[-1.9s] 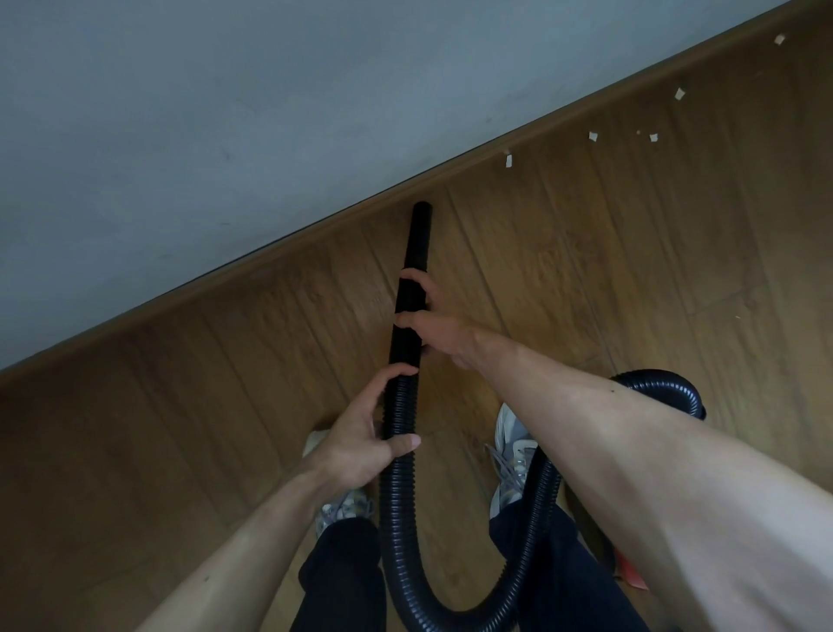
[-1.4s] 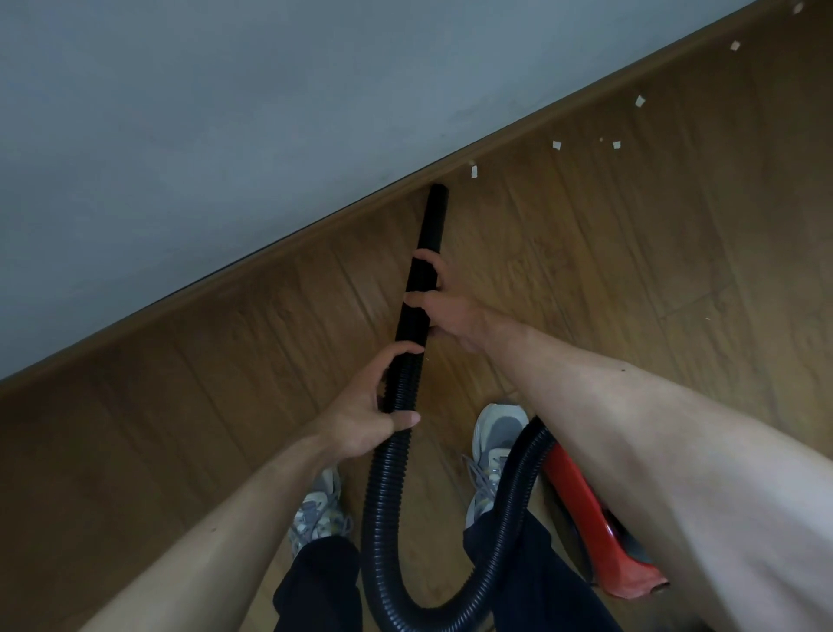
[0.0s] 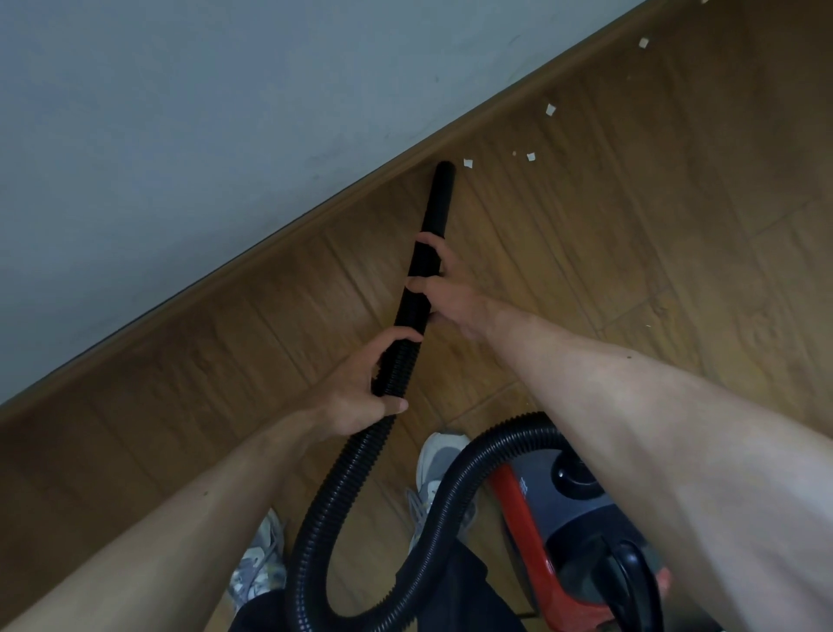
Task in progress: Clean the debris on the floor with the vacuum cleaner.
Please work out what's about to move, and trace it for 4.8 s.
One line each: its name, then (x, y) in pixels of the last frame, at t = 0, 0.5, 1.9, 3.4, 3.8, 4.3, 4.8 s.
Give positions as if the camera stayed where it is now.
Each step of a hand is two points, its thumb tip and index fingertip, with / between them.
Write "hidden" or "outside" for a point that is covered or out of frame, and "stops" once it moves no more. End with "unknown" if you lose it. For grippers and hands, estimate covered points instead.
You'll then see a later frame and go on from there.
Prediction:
black vacuum hose with nozzle: (394, 369) (428, 352) (425, 261) (536, 194) (570, 189) (601, 176) (608, 158)
left hand: (411, 399)/(427, 337) (443, 382)/(463, 323) (440, 288)/(478, 232) (563, 218)/(595, 157) (600, 211)/(632, 154) (628, 197)/(656, 140) (637, 181)/(663, 121)
right hand: (407, 286)/(411, 235) (448, 272)/(455, 223) (474, 183)/(493, 150) (565, 124)/(577, 92) (601, 120)/(611, 85) (625, 106)/(632, 67) (629, 86)/(635, 50)

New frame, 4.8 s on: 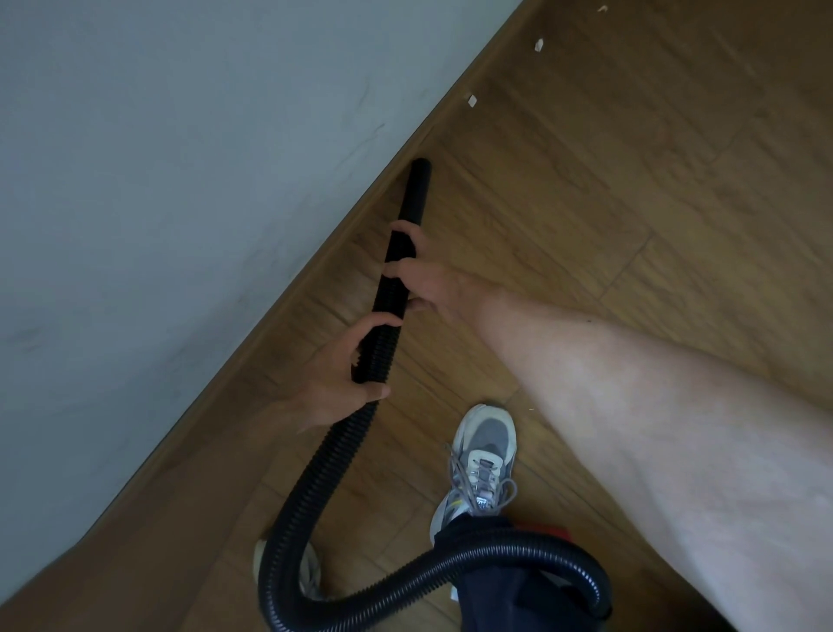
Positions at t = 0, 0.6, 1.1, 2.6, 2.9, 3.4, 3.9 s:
black vacuum hose with nozzle: (375, 356) (408, 330) (409, 301) (429, 257) (453, 239) (467, 204) (530, 155)
left hand: (396, 384)/(405, 319) (428, 361)/(440, 296) (432, 329)/(444, 265) (467, 262)/(458, 197) (493, 244)/(485, 177) (506, 211)/(504, 141) (572, 162)/(574, 91)
right hand: (381, 272)/(386, 225) (406, 254)/(419, 208) (413, 239)/(437, 187) (419, 177)/(447, 137) (444, 156)/(473, 118) (465, 122)/(490, 92) (527, 76)/(543, 45)

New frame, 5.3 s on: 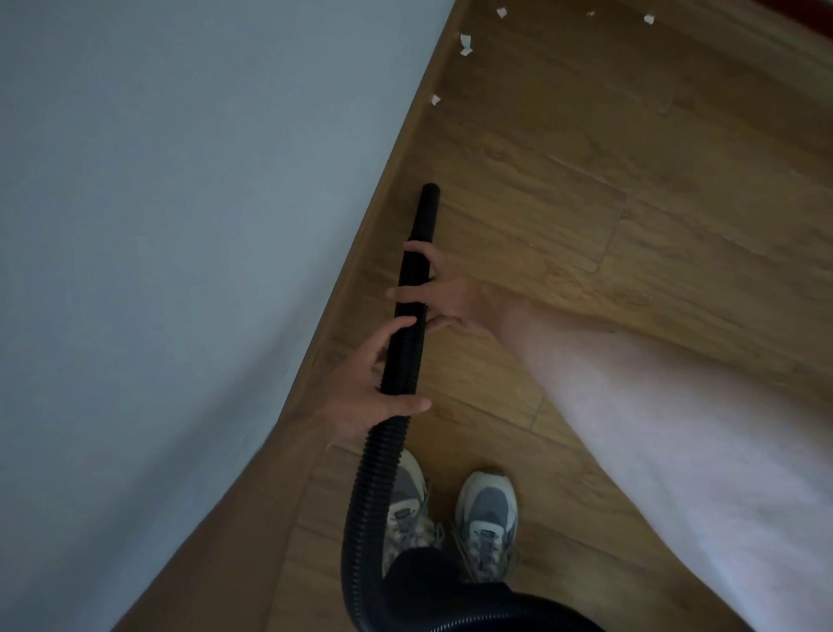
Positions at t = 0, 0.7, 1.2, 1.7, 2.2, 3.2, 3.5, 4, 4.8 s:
black vacuum hose with nozzle: (401, 367) (404, 340) (445, 296) (488, 248) (496, 233) (522, 189) (522, 186) (534, 170) (546, 138)
left hand: (434, 401)/(419, 315) (440, 375)/(418, 279) (491, 309)/(451, 221) (543, 261)/(494, 174) (539, 248)/(496, 174) (569, 202)/(527, 119) (567, 202)/(521, 130) (575, 188)/(535, 112) (584, 156)/(559, 74)
right hand: (384, 294)/(399, 247) (382, 268)/(396, 224) (410, 214)/(423, 176) (442, 171)/(445, 136) (447, 161)/(448, 130) (491, 120)/(478, 92) (490, 116)/(477, 87) (499, 107)/(485, 78) (519, 80)/(508, 46)

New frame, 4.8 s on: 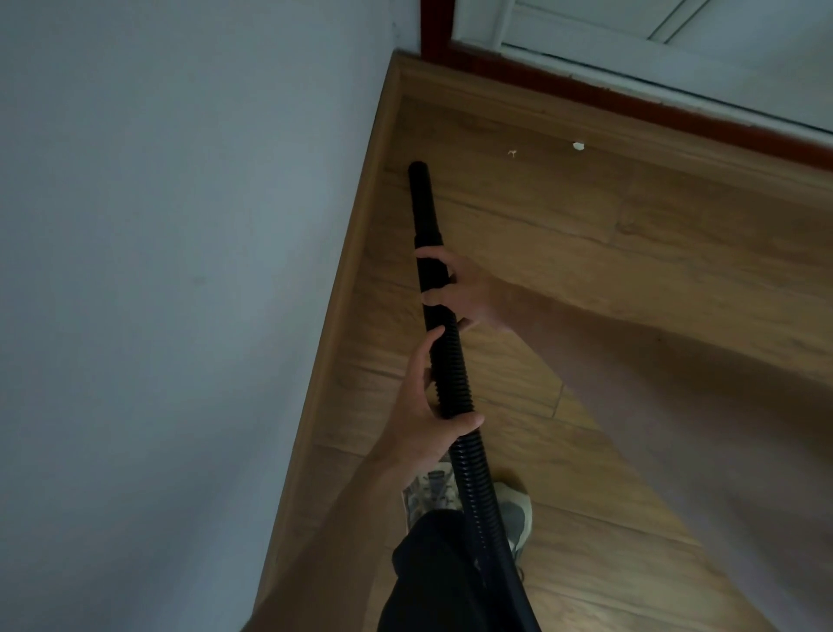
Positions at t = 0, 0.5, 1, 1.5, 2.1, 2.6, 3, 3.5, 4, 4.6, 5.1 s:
black vacuum hose with nozzle: (452, 381) (482, 369) (506, 359) (528, 348) (555, 349) (514, 352) (524, 382) (760, 529) hidden hidden hidden
left hand: (486, 418)/(451, 327) (514, 408)/(493, 312) (538, 399)/(527, 303) (561, 387)/(555, 292) (587, 386)/(584, 292) (544, 391)/(535, 295) (552, 429)/(555, 326) outside unknown
right hand: (424, 299)/(412, 254) (467, 285)/(461, 241) (499, 275)/(500, 231) (528, 264)/(530, 221) (560, 265)/(565, 222) (515, 265)/(519, 221) (535, 286)/(542, 238) (804, 389)/outside unknown

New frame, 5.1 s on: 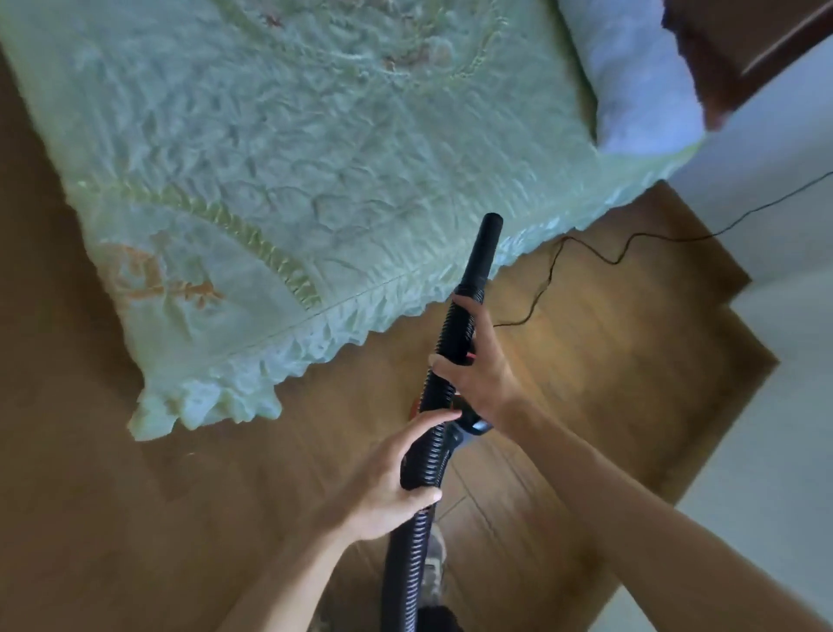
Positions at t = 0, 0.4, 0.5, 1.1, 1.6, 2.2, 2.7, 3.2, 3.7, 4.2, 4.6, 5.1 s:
black vacuum hose with nozzle: (428, 451) (600, 442) (625, 442) (783, 404) (720, 399) (630, 380) (568, 401) (549, 418) (568, 415) (592, 411) (591, 437) (601, 472)
left hand: (437, 490)/(462, 412) (513, 500)/(553, 444) (518, 500)/(561, 451) (552, 495)/(590, 460) (557, 486)/(589, 458) (544, 464)/(570, 437) (528, 456)/(548, 429) (525, 464)/(543, 435) (531, 464)/(546, 437) (534, 477)/(542, 449) (525, 500)/(539, 470) (531, 524)/(544, 498)
right hand: (433, 359)/(451, 303) (544, 405)/(566, 370) (548, 414)/(571, 380) (577, 438)/(590, 415) (567, 439)/(576, 417) (549, 425)/(554, 407) (517, 406)/(512, 374) (498, 399)/(493, 363) (535, 420)/(533, 408) (524, 440)/(524, 422) (521, 455)/(526, 437) (530, 484)/(535, 460)

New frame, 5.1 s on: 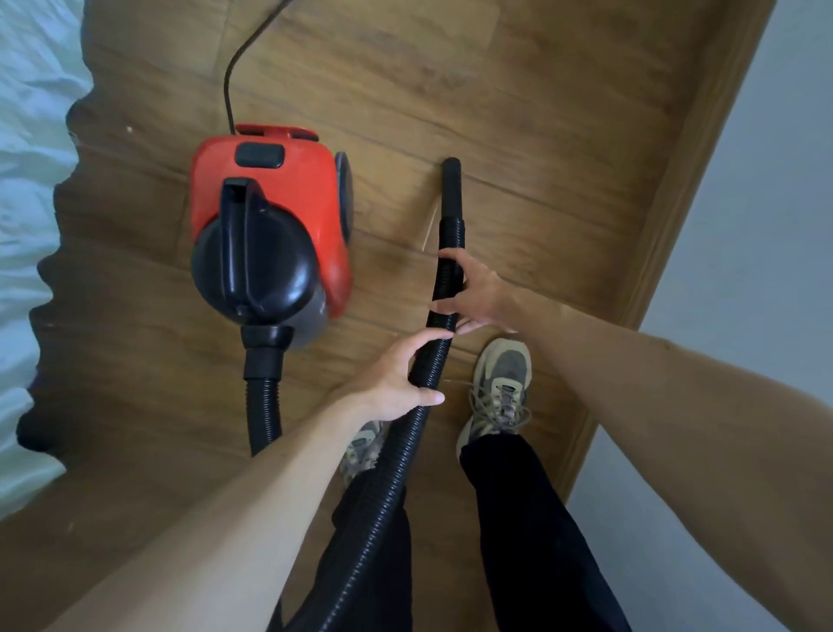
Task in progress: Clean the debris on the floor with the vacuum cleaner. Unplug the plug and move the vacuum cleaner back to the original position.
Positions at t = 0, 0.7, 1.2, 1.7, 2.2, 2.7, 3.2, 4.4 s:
black vacuum hose with nozzle: (424, 371) (531, 335) hidden hidden hidden hidden hidden hidden
left hand: (443, 396)/(455, 331) (485, 346)/(481, 312) (464, 222)/(424, 133) unknown
right hand: (435, 309)/(435, 256) (471, 300)/(475, 255) (539, 193)/(551, 130) unknown

